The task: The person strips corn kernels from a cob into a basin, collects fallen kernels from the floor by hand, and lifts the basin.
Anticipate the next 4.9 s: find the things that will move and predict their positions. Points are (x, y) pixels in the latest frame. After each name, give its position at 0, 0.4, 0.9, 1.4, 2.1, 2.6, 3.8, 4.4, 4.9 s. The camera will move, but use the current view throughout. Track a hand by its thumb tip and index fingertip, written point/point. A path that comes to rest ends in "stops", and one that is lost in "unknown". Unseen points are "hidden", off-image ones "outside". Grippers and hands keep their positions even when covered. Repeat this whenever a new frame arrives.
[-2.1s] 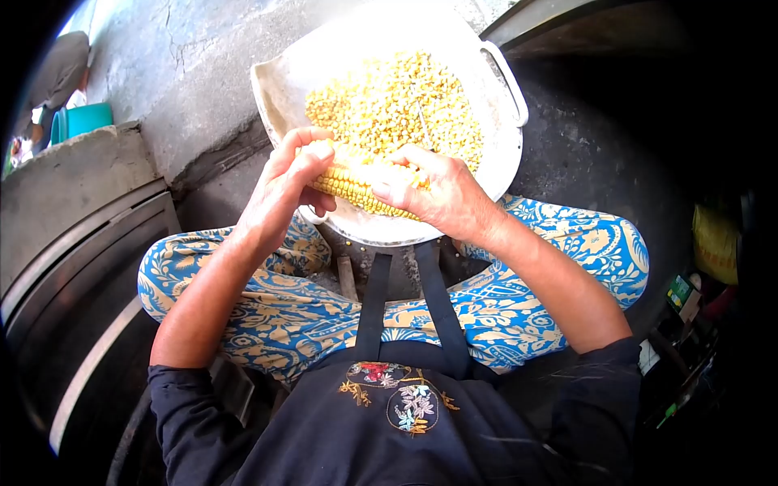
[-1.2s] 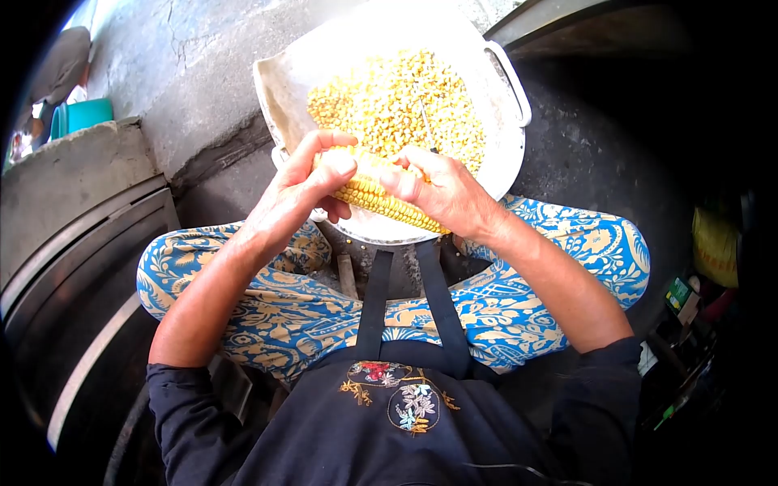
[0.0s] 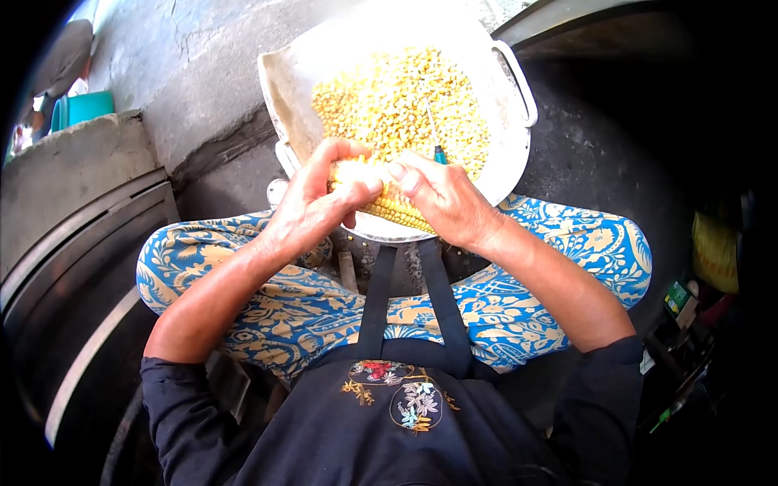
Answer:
partly shelled yellow corn cob: (388, 197) (390, 196) (394, 188) (388, 200) (392, 196) (403, 205) (392, 195) (395, 189) (389, 203)
left hand: (379, 182)/(364, 158) (365, 157)/(362, 164) (345, 146)/(376, 135) (362, 150)/(369, 161) (363, 148)/(374, 160) (368, 169)/(371, 154) (379, 187)/(381, 154) (341, 130)/(374, 126) (364, 145)/(362, 164)
right hand: (397, 170)/(395, 178) (378, 195)/(396, 176) (407, 155)/(399, 158) (393, 170)/(400, 184) (398, 165)/(403, 176) (398, 160)/(390, 182) (394, 167)/(407, 179) (387, 166)/(382, 165) (369, 198)/(376, 179)

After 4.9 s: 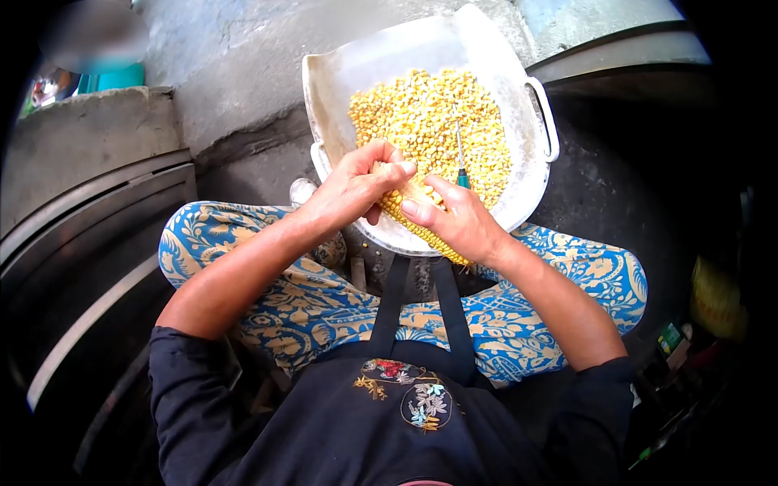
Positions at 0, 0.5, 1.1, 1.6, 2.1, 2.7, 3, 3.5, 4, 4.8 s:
partly shelled yellow corn cob: (422, 214) (425, 212) (415, 197) (417, 194) (407, 175) (400, 160) (409, 170) (412, 177) (414, 186) (419, 193)
left hand: (408, 159)/(402, 175) (419, 182)/(412, 166) (399, 155)/(400, 153) (387, 147)/(389, 150) (363, 130)/(371, 132) (346, 119)/(355, 124) (360, 130)/(367, 133) (369, 136)/(376, 140) (386, 145)/(388, 151) (386, 146)/(389, 157)
right hand: (408, 206)/(411, 191) (430, 175)/(407, 187) (414, 197)/(422, 173) (444, 160)/(421, 182) (449, 164)/(442, 175) (466, 162)/(431, 162) (455, 161)/(443, 184) (455, 163)/(446, 173) (424, 192)/(438, 190) (435, 174)/(429, 181)

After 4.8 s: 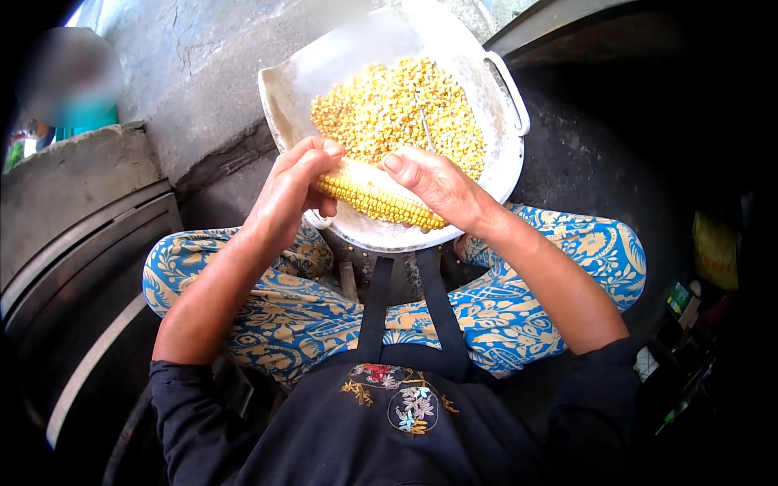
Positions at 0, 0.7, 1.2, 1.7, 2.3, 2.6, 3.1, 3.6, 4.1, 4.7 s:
partly shelled yellow corn cob: (377, 193) (379, 192) (372, 178) (358, 155) (375, 168) (376, 187) (387, 203) (389, 200) (384, 211) (403, 197)
left hand: (334, 150)/(341, 161) (335, 151)/(337, 155) (325, 141)/(333, 152) (299, 128)/(311, 139) (319, 133)/(327, 144) (351, 152)/(348, 160) (361, 169)/(357, 164) (366, 183)/(356, 157) (370, 157)/(355, 162) (359, 155)/(371, 141)
right hand: (388, 170)/(389, 178) (407, 143)/(389, 181) (415, 144)/(397, 174) (431, 143)/(398, 140) (433, 132)/(409, 159) (387, 187)/(400, 185) (389, 175)/(402, 192) (387, 163)/(393, 182) (362, 184)/(377, 186) (406, 150)/(396, 175)

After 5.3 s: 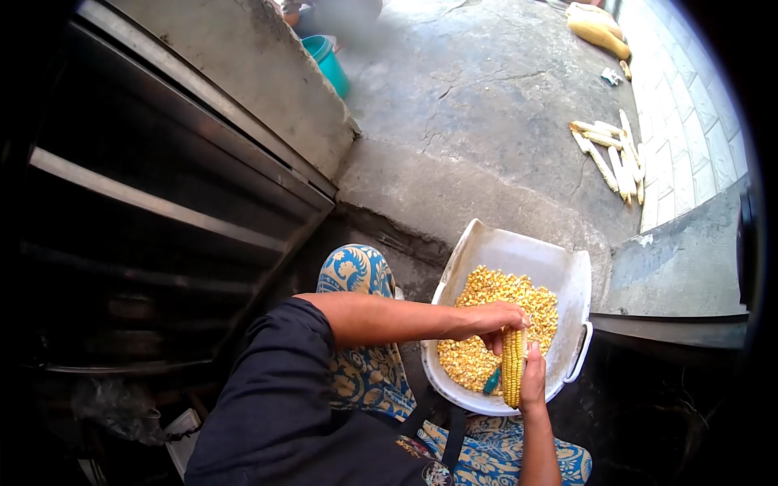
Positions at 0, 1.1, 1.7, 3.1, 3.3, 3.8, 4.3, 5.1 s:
partly shelled yellow corn cob: (515, 362) (507, 366) (516, 361) (508, 355) (509, 359) (509, 343) (517, 341) (509, 339)
left hand: (526, 321)/(527, 329) (524, 339)/(516, 333) (522, 318)/(528, 324) (522, 323)/(515, 328) (522, 326)/(516, 330) (514, 307)/(512, 313) (513, 299)/(512, 304) (508, 299)/(504, 305)
right hand: (536, 344)/(509, 349) (525, 348)/(509, 349) (538, 344)/(516, 340) (522, 346)/(506, 351) (525, 344)/(505, 352) (521, 349)/(511, 358) (547, 340)/(522, 353) (520, 351)/(517, 355)

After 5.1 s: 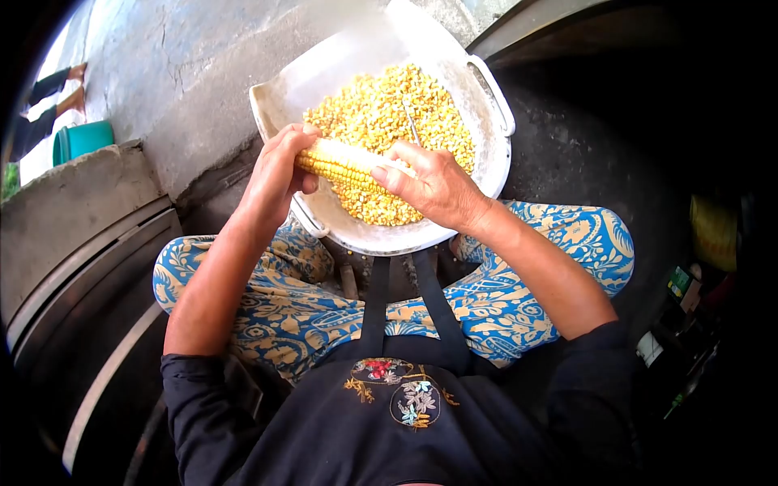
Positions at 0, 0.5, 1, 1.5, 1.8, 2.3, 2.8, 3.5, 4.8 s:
partly shelled yellow corn cob: (359, 168) (364, 169) (367, 180) (370, 186) (375, 184) (379, 188) (379, 184) (376, 197) (383, 200)
left hand: (309, 133)/(319, 140) (313, 131)/(323, 140) (326, 138)/(335, 149) (337, 146)/(344, 156) (359, 166)/(352, 152) (363, 155)/(355, 165) (345, 150)/(357, 147) (362, 162)/(352, 163) (352, 146)/(358, 157)
right hand: (377, 173)/(392, 172) (400, 130)/(388, 168) (379, 169)/(380, 176) (375, 175)/(378, 181) (381, 163)/(378, 173) (364, 189)/(379, 178) (382, 161)/(377, 167) (375, 170)/(371, 178) (380, 161)/(368, 194)

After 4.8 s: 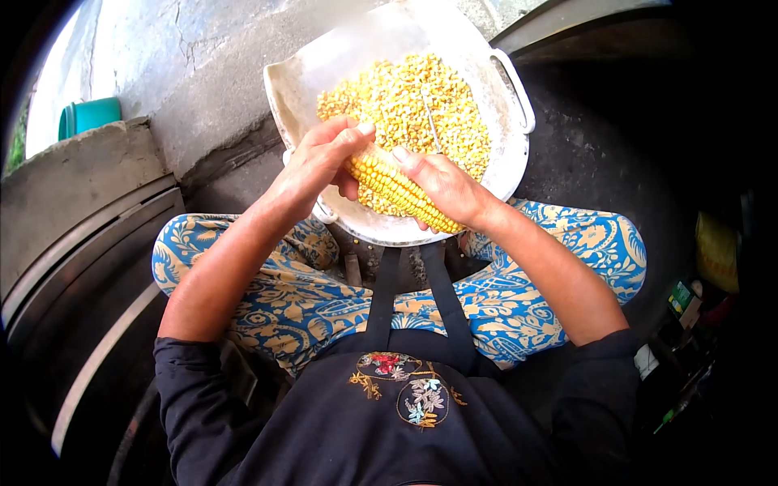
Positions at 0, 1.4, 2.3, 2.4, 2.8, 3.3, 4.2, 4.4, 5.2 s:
partly shelled yellow corn cob: (401, 187) (409, 191) (394, 168) (386, 164) (395, 169) (381, 162) (371, 148) (382, 156) (394, 180)
left hand: (373, 128)/(377, 142) (378, 136)/(382, 151) (351, 119)/(357, 134) (349, 118)/(357, 133) (351, 120)/(361, 132) (339, 116)/(348, 130) (321, 107)/(333, 121) (339, 113)/(348, 127) (370, 139)/(376, 153)
right hand: (402, 146)/(385, 181) (406, 136)/(397, 168) (420, 124)/(401, 162) (402, 149)/(405, 169) (423, 138)/(410, 161) (399, 163)/(414, 166) (413, 147)/(412, 157) (408, 154)/(416, 153) (392, 172)/(404, 169)

